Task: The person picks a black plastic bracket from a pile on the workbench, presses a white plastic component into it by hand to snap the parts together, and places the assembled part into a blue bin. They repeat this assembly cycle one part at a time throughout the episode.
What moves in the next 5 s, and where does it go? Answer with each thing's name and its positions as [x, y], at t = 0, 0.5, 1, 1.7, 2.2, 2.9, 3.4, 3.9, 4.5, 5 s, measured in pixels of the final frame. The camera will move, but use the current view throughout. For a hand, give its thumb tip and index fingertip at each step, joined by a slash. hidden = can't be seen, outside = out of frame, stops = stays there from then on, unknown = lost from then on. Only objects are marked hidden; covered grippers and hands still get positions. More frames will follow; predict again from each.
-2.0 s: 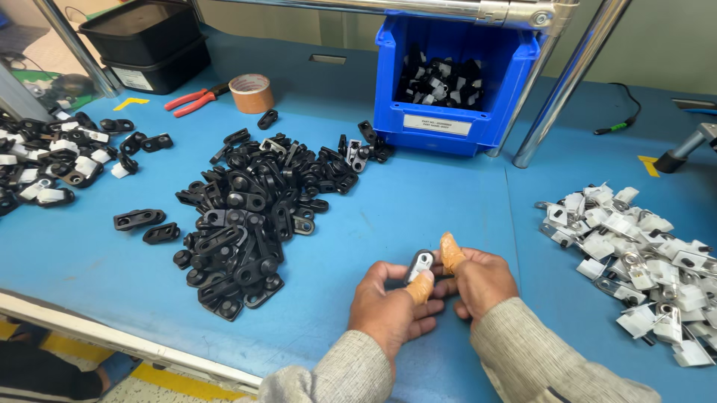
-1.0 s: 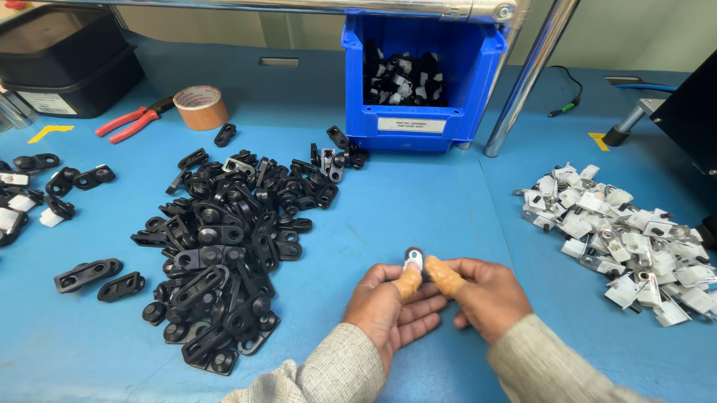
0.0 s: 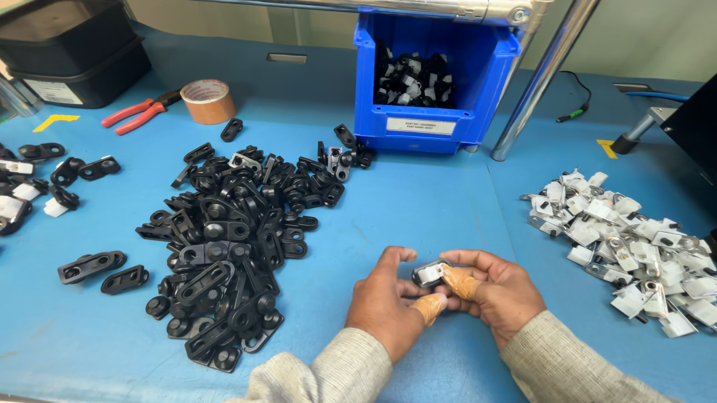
black bracket with white clip assembly: [429, 274] [429, 274] [428, 275] [423, 272] [429, 277] [446, 86] hidden hidden hidden hidden
white plastic component with metal tab: hidden hidden hidden hidden hidden hidden hidden hidden [560, 243] [538, 243]
left hand: [438, 301]/[413, 258] [427, 295]/[416, 249] [429, 293]/[418, 275] [417, 280]/[412, 279] [432, 301]/[412, 269] [366, 266]/[363, 252] [204, 207]/[197, 182] [269, 196]/[271, 179] [384, 289]/[382, 263] [431, 317]/[418, 283]
right hand: [455, 281]/[444, 259] [452, 274]/[440, 268] [449, 271]/[438, 265] [432, 291]/[436, 254] [449, 280]/[444, 263] [472, 148]/[480, 126] [468, 282]/[469, 264] [531, 264]/[536, 246] [557, 259]/[569, 228] [529, 256]/[540, 233]

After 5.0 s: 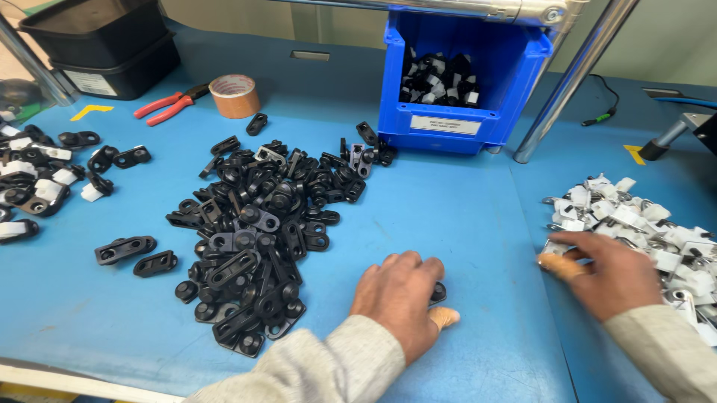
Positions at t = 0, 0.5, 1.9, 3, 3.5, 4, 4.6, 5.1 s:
black plastic bracket: [437, 293] [436, 293] [430, 296] [435, 300] [425, 287] [419, 286] stops
white plastic component with metal tab: [557, 249] [494, 267] [438, 292] [438, 274] [431, 280] [419, 284] stops
left hand: [446, 317]/[434, 282] [434, 272]/[427, 268] [421, 278]/[423, 289] [426, 278]/[421, 279] [427, 296]/[427, 273] [426, 300]/[416, 269] [423, 299]/[418, 274] [427, 300]/[420, 274]
right hand: [547, 261]/[559, 238] [487, 280]/[490, 250] [456, 305]/[438, 276] [446, 285]/[443, 264] [441, 276]/[437, 267] [437, 276]/[433, 285] [442, 299]/[432, 278] [455, 305]/[441, 288]

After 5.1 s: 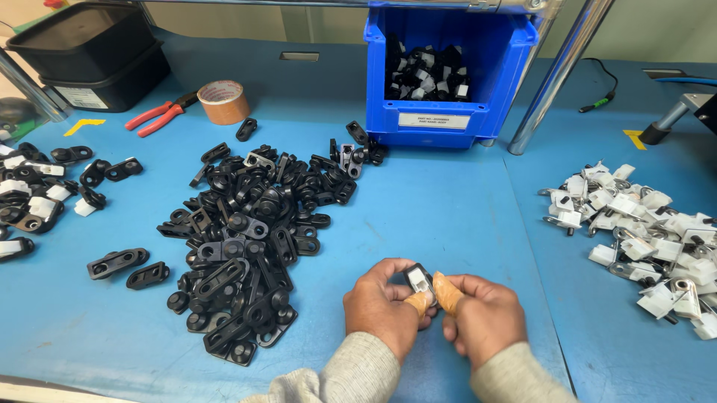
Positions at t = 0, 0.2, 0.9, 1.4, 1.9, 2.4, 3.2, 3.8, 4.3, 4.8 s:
black plastic bracket: [419, 281] [416, 280] [426, 280] [430, 276] [428, 264] [427, 271] [427, 265] [428, 268] [435, 286] hidden
white plastic component with metal tab: [419, 281] [412, 280] [433, 288] [431, 276] [429, 264] [428, 272] [427, 265] [429, 268] [434, 280] hidden
left hand: [426, 298]/[418, 272] [423, 289]/[410, 269] [429, 288]/[421, 279] [420, 267]/[425, 283] [428, 271]/[424, 274] [421, 281]/[423, 283] [424, 285]/[425, 278] [426, 268]/[425, 278] [433, 296]/[423, 285] [380, 283]/[377, 269]
right hand: [456, 301]/[441, 285] [437, 307]/[433, 280] [444, 281]/[436, 278] [463, 240]/[448, 270] [456, 274]/[440, 266] [443, 262]/[438, 270] [442, 273]/[440, 278] [465, 287]/[453, 265] [455, 273]/[447, 270] [479, 227]/[483, 203]

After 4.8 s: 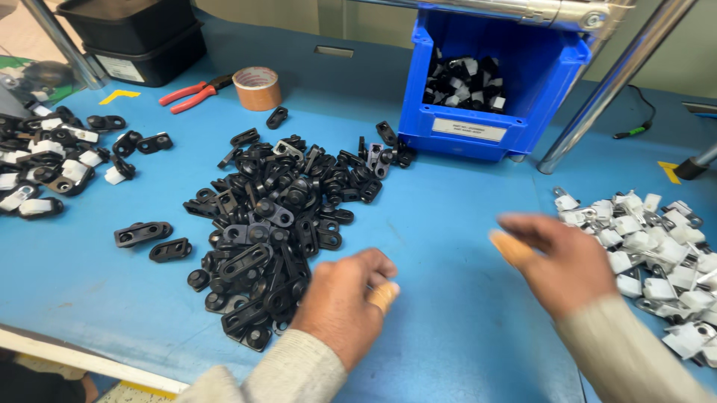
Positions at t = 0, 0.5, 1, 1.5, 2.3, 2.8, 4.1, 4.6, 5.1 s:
black plastic bracket: hidden hidden hidden [392, 236] [405, 281] [422, 290] [414, 285] [425, 288] [429, 288]
white plastic component with metal tab: hidden [591, 315] [479, 322] [468, 293] [455, 290] [457, 283] [429, 282] [427, 269] [426, 263]
left hand: [393, 286]/[391, 272] [270, 203]/[264, 186] [292, 189]/[280, 157] [386, 235]/[397, 219] [399, 274]/[395, 264] [415, 279]/[402, 279] [410, 279]/[412, 288] [411, 279]/[399, 278] [426, 279]/[409, 288]
right hand: [498, 242]/[503, 219] [593, 333]/[604, 314] [489, 331]/[484, 301] [460, 307]/[460, 269] [449, 308]/[458, 279] [454, 294]/[462, 275] [451, 296]/[437, 272] [428, 283]/[426, 249] [430, 269]/[424, 255]

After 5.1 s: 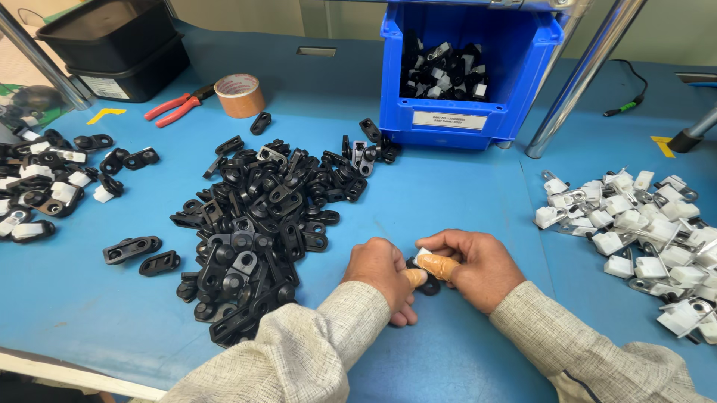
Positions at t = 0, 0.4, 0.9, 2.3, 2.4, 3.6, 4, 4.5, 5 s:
black plastic bracket: [426, 282] [418, 276] [422, 277] [422, 278] [423, 278] [432, 274] [442, 258] stops
white plastic component with metal tab: [422, 256] [423, 251] [427, 267] [421, 282] [423, 282] [439, 274] [444, 257] [443, 249] [439, 252]
left hand: [422, 273]/[406, 283] [409, 262]/[403, 266] [414, 278]/[414, 258] [430, 300]/[429, 268] [432, 299]/[427, 271] [436, 270]/[431, 266] [434, 252]/[439, 265] [435, 248]/[441, 264] [438, 253]/[442, 266]
right hand: [427, 263]/[421, 249] [435, 266]/[425, 241] [442, 264]/[433, 252] [443, 294]/[435, 289] [445, 288]/[436, 286] [452, 259]/[444, 263] [459, 258]/[448, 264] [459, 257]/[450, 263] [467, 260]/[449, 268]

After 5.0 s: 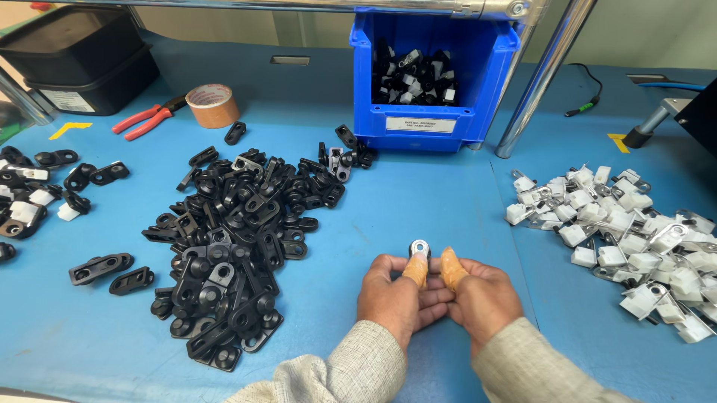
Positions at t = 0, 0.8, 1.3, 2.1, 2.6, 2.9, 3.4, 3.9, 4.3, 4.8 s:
black plastic bracket: [419, 254] [424, 277] [425, 285] [420, 270] [428, 268] [422, 266] [422, 262] [425, 262] [428, 272] hidden
white plastic component with metal tab: [419, 253] [425, 277] [426, 285] [422, 269] [431, 267] [426, 265] [424, 260] [426, 262] [431, 269] hidden
left hand: [418, 254]/[423, 267] [426, 285]/[416, 278] [434, 295]/[417, 287] [418, 276]/[410, 278] [426, 271]/[418, 279] [429, 270]/[421, 278] [425, 265]/[418, 275] [426, 258]/[419, 274] [431, 292]/[420, 274] [397, 292]/[390, 281]
right hand: [447, 260]/[430, 268] [441, 263]/[433, 260] [431, 262]/[431, 275] [446, 253]/[439, 264] [456, 258]/[440, 261] [443, 264]/[435, 262] [444, 265]/[436, 261] [449, 279]/[443, 254] [454, 268]/[445, 261] [479, 142]/[480, 126]

